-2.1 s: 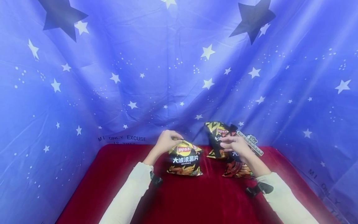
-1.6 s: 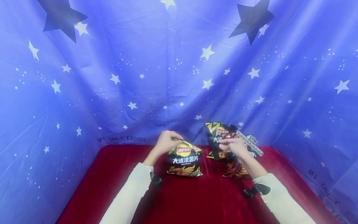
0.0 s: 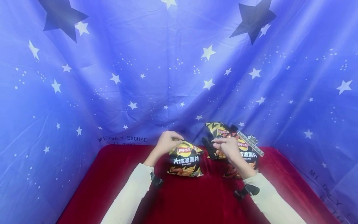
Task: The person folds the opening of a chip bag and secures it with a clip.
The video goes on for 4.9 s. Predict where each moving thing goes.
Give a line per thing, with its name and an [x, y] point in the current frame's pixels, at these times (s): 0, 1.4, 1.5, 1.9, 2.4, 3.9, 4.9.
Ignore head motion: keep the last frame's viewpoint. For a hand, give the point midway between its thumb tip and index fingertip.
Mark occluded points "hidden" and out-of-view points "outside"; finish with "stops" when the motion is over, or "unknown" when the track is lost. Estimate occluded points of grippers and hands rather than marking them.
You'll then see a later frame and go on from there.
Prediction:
black bag clip: [208, 147] [198, 146] [198, 146] [196, 145] [194, 144] [191, 143] [190, 143]
right hand: [219, 143] [209, 142] [208, 143] [207, 142] [204, 142] [201, 140] [200, 141]

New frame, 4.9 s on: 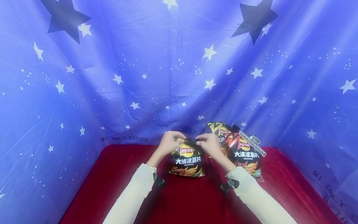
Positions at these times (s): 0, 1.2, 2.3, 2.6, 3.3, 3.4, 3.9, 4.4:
left hand: [189, 140] [189, 140] [189, 140] [189, 140] [183, 134] [179, 134] [177, 151] [181, 151]
right hand: [201, 141] [201, 142] [202, 141] [205, 148] [207, 154] stops

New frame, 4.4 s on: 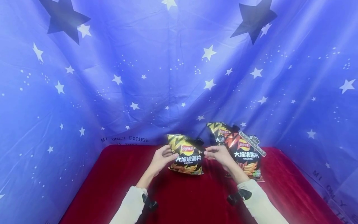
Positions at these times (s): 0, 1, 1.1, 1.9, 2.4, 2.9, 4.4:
yellow and black chip bag: [187, 156] [188, 143] [189, 143] [190, 141] [192, 140] [193, 140] hidden
black bag clip: [197, 142] [198, 130] [199, 129] [200, 129] [202, 128] [204, 128] hidden
left hand: [180, 151] [185, 139] [185, 139] [187, 137] stops
right hand: [209, 152] [210, 140] [211, 139] [212, 138] [214, 136] [214, 135] unknown

